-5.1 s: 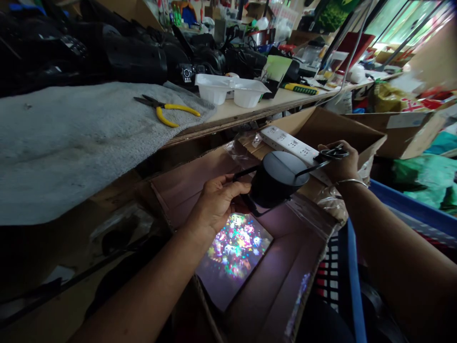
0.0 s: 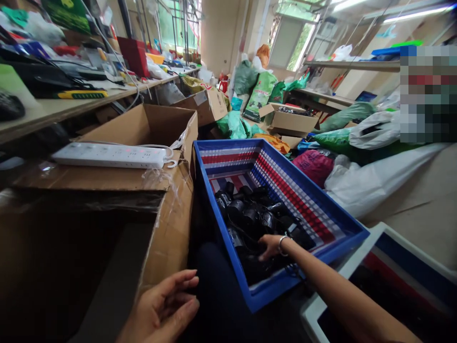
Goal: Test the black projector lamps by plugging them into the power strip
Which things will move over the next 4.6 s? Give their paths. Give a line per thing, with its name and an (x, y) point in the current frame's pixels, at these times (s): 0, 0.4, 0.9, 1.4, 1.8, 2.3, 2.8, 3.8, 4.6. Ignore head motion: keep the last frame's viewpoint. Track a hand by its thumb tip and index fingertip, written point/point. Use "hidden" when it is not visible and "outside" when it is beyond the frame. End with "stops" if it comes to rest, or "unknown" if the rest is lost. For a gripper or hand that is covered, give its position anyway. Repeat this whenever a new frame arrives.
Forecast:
black projector lamp: (256, 264) (261, 260) (292, 295) (267, 278) (284, 252) (147, 265) (76, 271) (22, 228) (68, 201)
left hand: (194, 296)/(196, 275) (196, 296)/(196, 274) (230, 330)/(221, 287) (283, 307)/(250, 241) (294, 282)/(271, 202) outside/(133, 247) (52, 329)/(58, 283) outside outside
right hand: (261, 248)/(263, 243) (274, 244)/(278, 251) (308, 255)/(285, 223) (317, 247)/(304, 243) (429, 337)/(315, 207) (187, 271)/(180, 189) (80, 320)/(31, 232) (160, 182)/(168, 184) (127, 148)/(131, 150)

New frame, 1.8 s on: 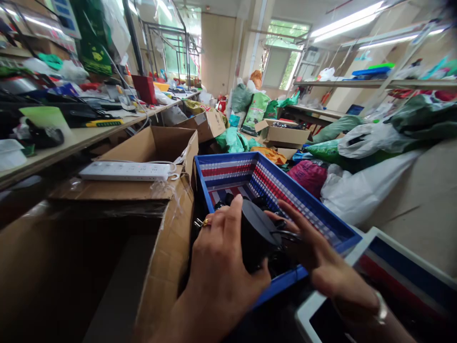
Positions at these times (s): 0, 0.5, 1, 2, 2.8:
black projector lamp: (253, 233) (161, 237) (110, 248) (66, 224) (93, 207)
left hand: (261, 254)/(242, 197) (124, 278)/(149, 232) (93, 290)/(92, 263) (5, 263)/(13, 255) (49, 236)/(47, 231)
right hand: (326, 270)/(282, 204) (186, 234)/(182, 191) (114, 278)/(89, 218) (166, 190)/(172, 192) (139, 164)/(142, 165)

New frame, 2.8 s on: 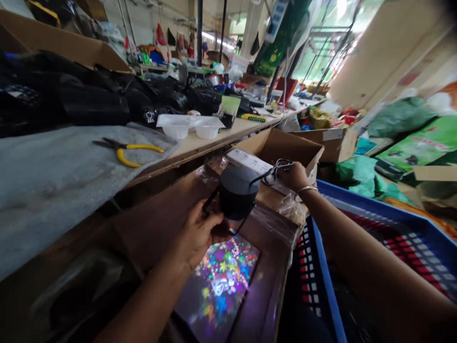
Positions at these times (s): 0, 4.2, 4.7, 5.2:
black projector lamp: (236, 194) (248, 189) (244, 205) outside
left hand: (226, 216)/(219, 205) (222, 217)/(217, 205) (220, 220)/(213, 208) outside
right hand: (276, 169)/(275, 171) (277, 171)/(273, 170) (290, 145)/(284, 152) outside/(332, 309)

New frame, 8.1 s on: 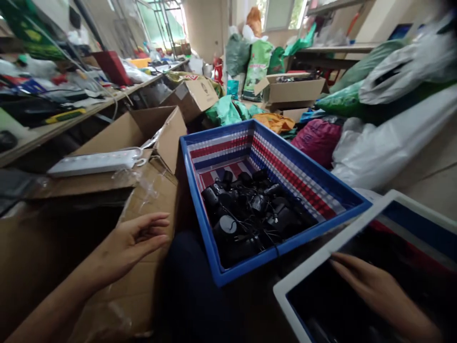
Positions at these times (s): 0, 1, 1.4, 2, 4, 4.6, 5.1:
black projector lamp: hidden (166, 251) (137, 253) (159, 227) (70, 201) (74, 198) (72, 197)
left hand: (167, 234)/(167, 217) (143, 262)/(163, 233) (128, 272)/(126, 261) (92, 256)/(96, 248) outside outside outside

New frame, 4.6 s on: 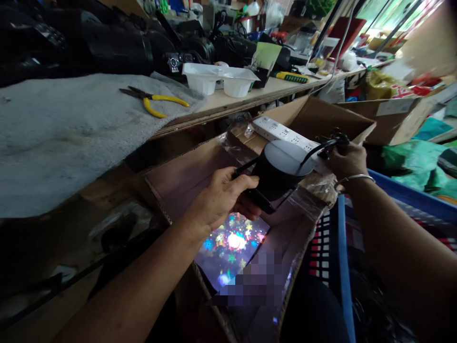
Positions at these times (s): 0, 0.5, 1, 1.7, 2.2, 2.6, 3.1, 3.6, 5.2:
black projector lamp: (281, 171) (280, 168) (282, 168) (282, 170) (283, 171) (284, 171) (285, 171) (285, 171) (271, 178)
left hand: (260, 183)/(258, 183) (259, 180)/(256, 182) (259, 180)/(258, 180) (259, 181)/(258, 182) (260, 182)/(257, 184) (261, 182)/(257, 183) (260, 183)/(257, 183) (260, 184)/(259, 185) (263, 194)/(254, 172)
right hand: (328, 149)/(325, 152) (327, 149)/(324, 151) (328, 149)/(325, 149) (329, 150)/(327, 152) (328, 151)/(326, 152) (327, 151)/(325, 151) (327, 151)/(325, 150) (327, 151)/(326, 147) (335, 162)/(340, 149)

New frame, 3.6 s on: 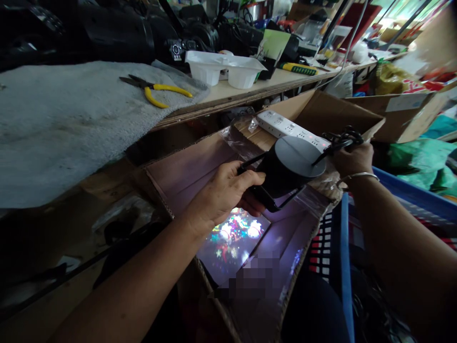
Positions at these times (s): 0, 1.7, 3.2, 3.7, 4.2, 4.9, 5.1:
black projector lamp: (291, 167) (276, 174) hidden hidden hidden hidden hidden
left hand: (266, 178)/(264, 179) (268, 189)/(259, 167) outside/(392, 342) unknown
right hand: (335, 147)/(333, 143) (345, 157)/(350, 144) unknown

